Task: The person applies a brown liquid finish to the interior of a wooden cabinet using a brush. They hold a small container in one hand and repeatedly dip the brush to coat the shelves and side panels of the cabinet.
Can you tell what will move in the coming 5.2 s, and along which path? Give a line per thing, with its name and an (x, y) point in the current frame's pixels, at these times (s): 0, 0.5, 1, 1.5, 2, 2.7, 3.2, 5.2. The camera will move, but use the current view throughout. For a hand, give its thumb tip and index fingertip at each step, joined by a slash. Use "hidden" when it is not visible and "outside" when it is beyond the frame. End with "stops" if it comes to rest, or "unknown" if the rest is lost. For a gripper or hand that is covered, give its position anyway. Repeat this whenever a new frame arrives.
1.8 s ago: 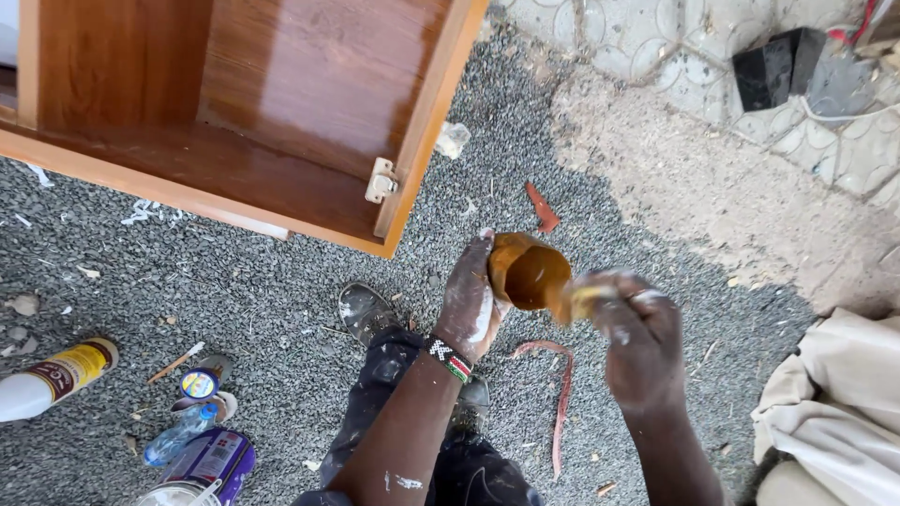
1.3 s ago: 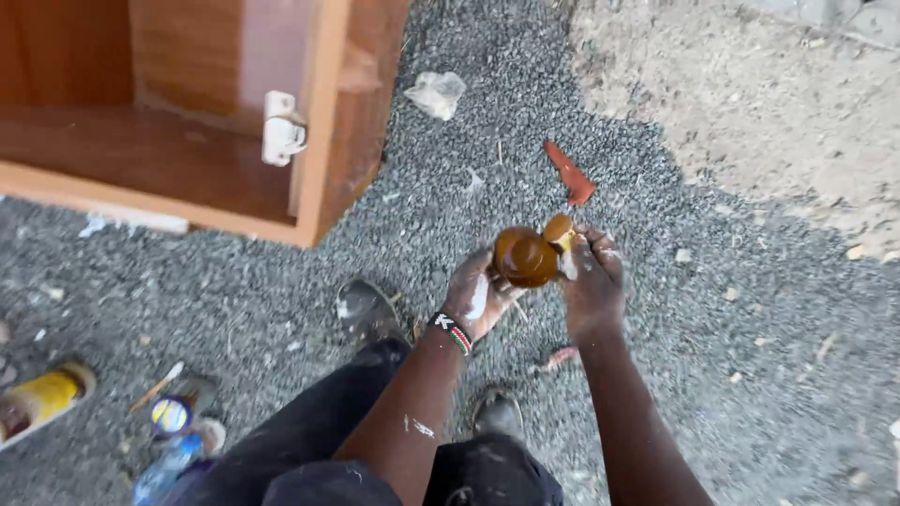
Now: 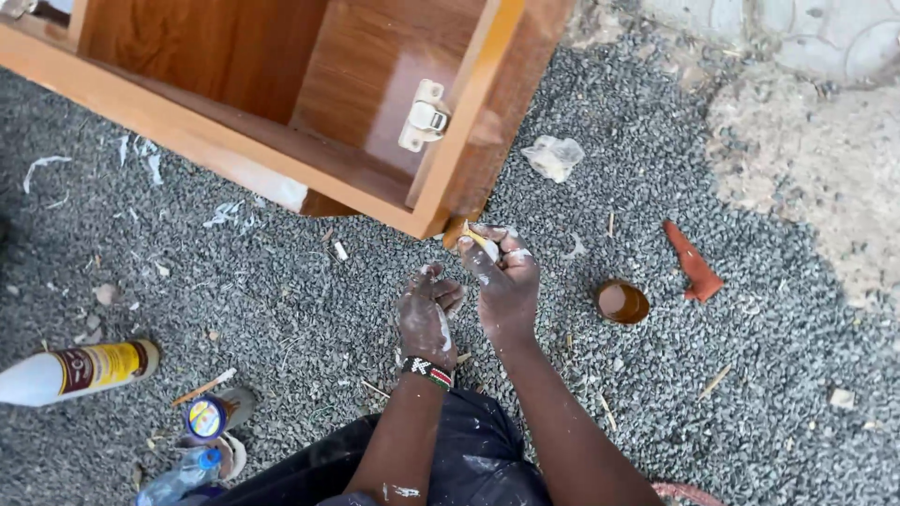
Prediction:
small yellow sponge brush with stained tip: (468, 236) (456, 230) (461, 234) (472, 234) (453, 241) (479, 228) (481, 224) (722, 259)
left hand: (430, 271)/(440, 267) (405, 285)/(419, 279) (398, 282)/(415, 276) (409, 284)/(430, 280) (406, 280)/(432, 275) (411, 282)/(442, 278) (406, 282)/(439, 278) (559, 252)/(554, 252)
right hand: (468, 240)/(475, 230) (458, 236)/(469, 230) (461, 240)/(466, 237) (466, 236)/(470, 237) (456, 241)/(459, 239) (484, 234)/(478, 228) (479, 226)/(477, 218) (706, 265)/(707, 267)

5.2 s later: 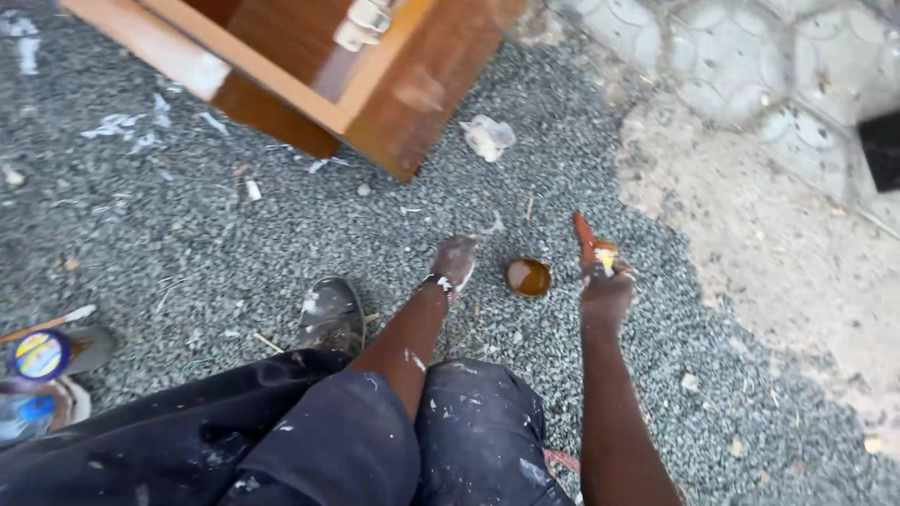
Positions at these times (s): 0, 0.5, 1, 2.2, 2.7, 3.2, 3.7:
small brown-stained plastic cup: (527, 277) (515, 273) (526, 183) outside outside outside outside
small yellow sponge brush with stained tip: (603, 256) (556, 266) (585, 196) outside outside outside outside
left hand: (469, 236)/(465, 236) (495, 259)/(491, 265) (508, 194)/(519, 205) outside outside outside outside
right hand: (591, 260)/(591, 263) (555, 271)/(556, 270) (575, 196)/(577, 190) outside outside outside outside

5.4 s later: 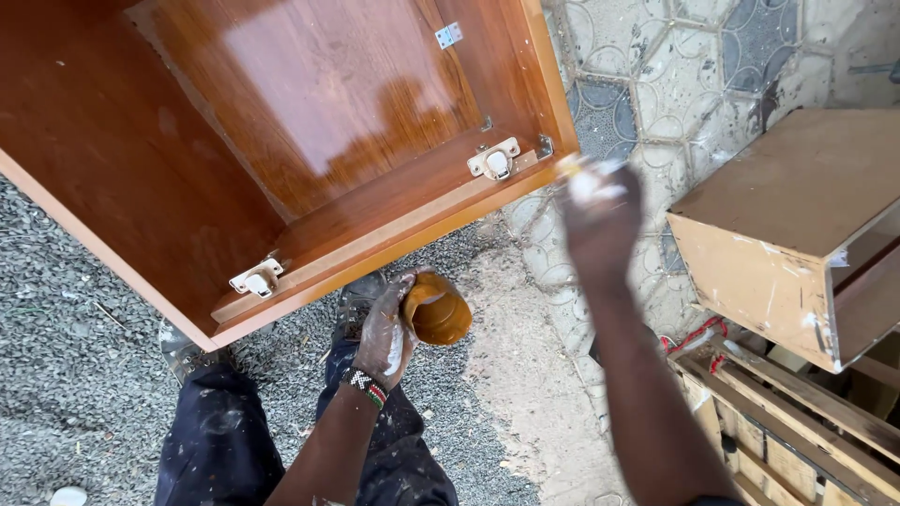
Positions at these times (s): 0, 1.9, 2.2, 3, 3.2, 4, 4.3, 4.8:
small brown-stained plastic cup: (436, 309) (466, 261) (454, 256) (321, 385) (244, 419) (128, 455) (126, 445) (103, 408)
small yellow sponge brush with stained tip: (572, 170) outside (588, 182) (416, 247) (328, 291) (165, 268) (9, 154) (188, 396)
left hand: (414, 276)/(429, 264) (414, 224)/(445, 206) (401, 218)/(431, 203) (282, 351)/(311, 335) (196, 400)/(225, 377) (67, 446)/(96, 418) (58, 445)/(97, 404) (29, 409)/(59, 372)
right hand: (566, 178)/(580, 174) outside (575, 183)/(593, 176) (411, 253)/(419, 239) (325, 302)/(332, 285) (162, 276)/(180, 261) (19, 163)/(31, 167) (197, 423)/(203, 384)

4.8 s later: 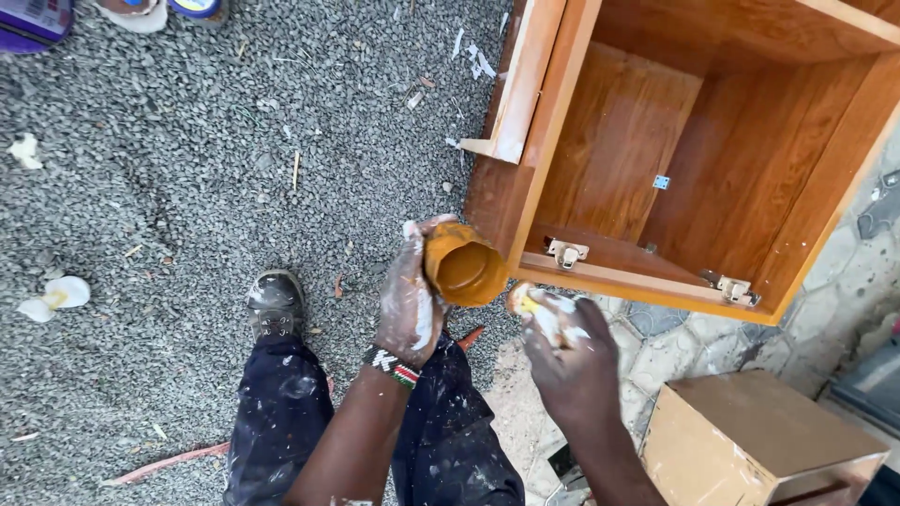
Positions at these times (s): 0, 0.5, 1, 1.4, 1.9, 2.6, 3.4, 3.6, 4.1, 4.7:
small brown-stained plastic cup: (464, 266) (504, 262) (529, 261) (568, 254) (616, 248) (639, 222) (497, 107) (500, 91) (496, 118) (490, 69)
small yellow sponge brush with stained tip: (525, 301) (515, 278) (555, 280) (591, 297) (649, 286) (662, 259) (574, 76) outside (528, 216) outside
left hand: (415, 227)/(444, 217) (466, 223)/(489, 215) (491, 215)/(513, 206) (535, 214)/(554, 203) (580, 208)/(597, 199) (604, 191)/(623, 183) (455, 55)/(478, 56) (454, 36)/(477, 36) (451, 72)/(475, 71) (433, 13)/(476, 23)
right hand: (529, 325)/(540, 300) (521, 292)/(524, 271) (574, 281)/(565, 263) (613, 285)/(591, 268) (669, 275)/(647, 261) (679, 257)/(658, 251) (569, 93)/(581, 80) outside (528, 229)/(533, 222) outside

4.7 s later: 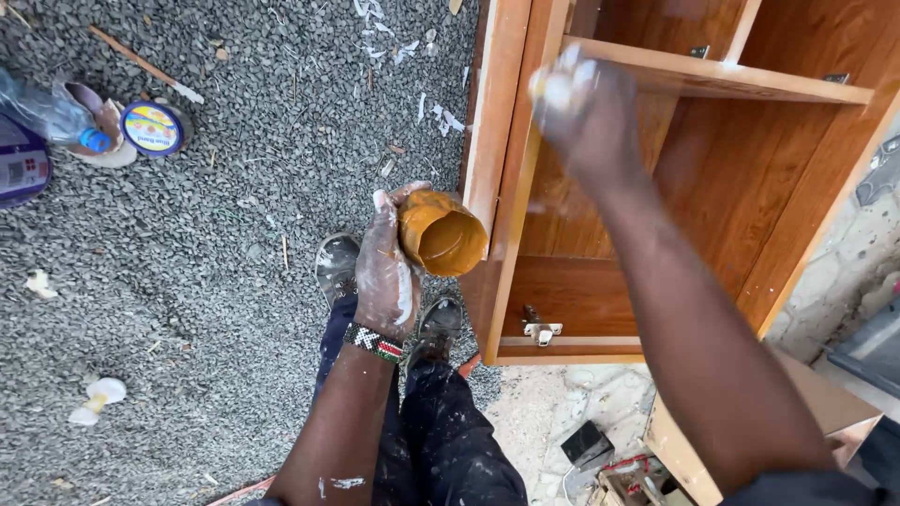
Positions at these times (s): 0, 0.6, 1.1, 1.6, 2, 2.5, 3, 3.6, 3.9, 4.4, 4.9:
small brown-stained plastic cup: (442, 233) (463, 239) (446, 195) (457, 171) (495, 127) (535, 13) (593, 2) outside outside outside (716, 11)
small yellow sponge brush with stained tip: (546, 86) (515, 243) outside (551, 193) (575, 55) (667, 56) (737, 105) (596, 79) (731, 89) (718, 47) outside
left hand: (380, 200)/(424, 185) (408, 199)/(445, 191) (378, 151)/(429, 146) (391, 110)/(436, 109) (439, 60)/(474, 66) outside outside outside outside outside outside
right hand: (531, 104)/(538, 94) (519, 266)/(522, 262) outside (547, 200)/(560, 193) (562, 58)/(583, 46) (684, 64)/(668, 55) (723, 106)/(751, 108) (600, 71)/(601, 82) (710, 86)/(725, 89) (701, 55)/(726, 54) (755, 10)/(761, 2)

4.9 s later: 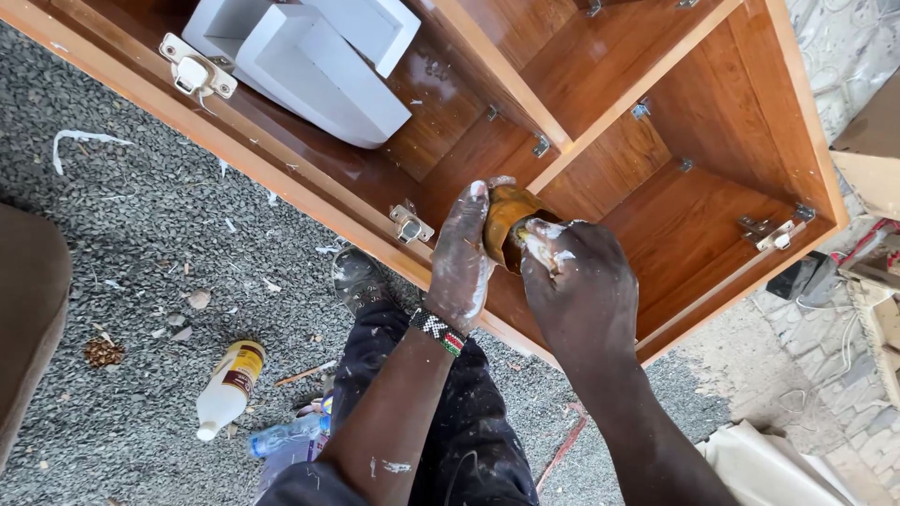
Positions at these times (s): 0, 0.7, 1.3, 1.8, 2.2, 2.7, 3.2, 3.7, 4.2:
small brown-stained plastic cup: (515, 225) (537, 209) (541, 197) (481, 173) (464, 179) (451, 184) (490, 189) (561, 162) (517, 136)
small yellow sponge brush with stained tip: (526, 235) (548, 237) (607, 236) (611, 143) (486, 254) (547, 186) (654, 80) (612, 101) (563, 170)
left hand: (485, 187)/(504, 182) (500, 164)/(520, 168) (497, 152)/(524, 144) (428, 131)/(457, 125) (413, 138)/(441, 133) (401, 146)/(427, 139) (445, 148)/(471, 142) (513, 117)/(547, 110) (473, 89)/(497, 85)
right hand: (534, 245)/(534, 226) (564, 245)/(557, 222) (628, 223)/(621, 210) (606, 149)/(610, 138) (490, 262)/(495, 253) (532, 200)/(536, 200) (645, 92)/(649, 85) (623, 123)/(620, 110) (551, 183)/(565, 163)

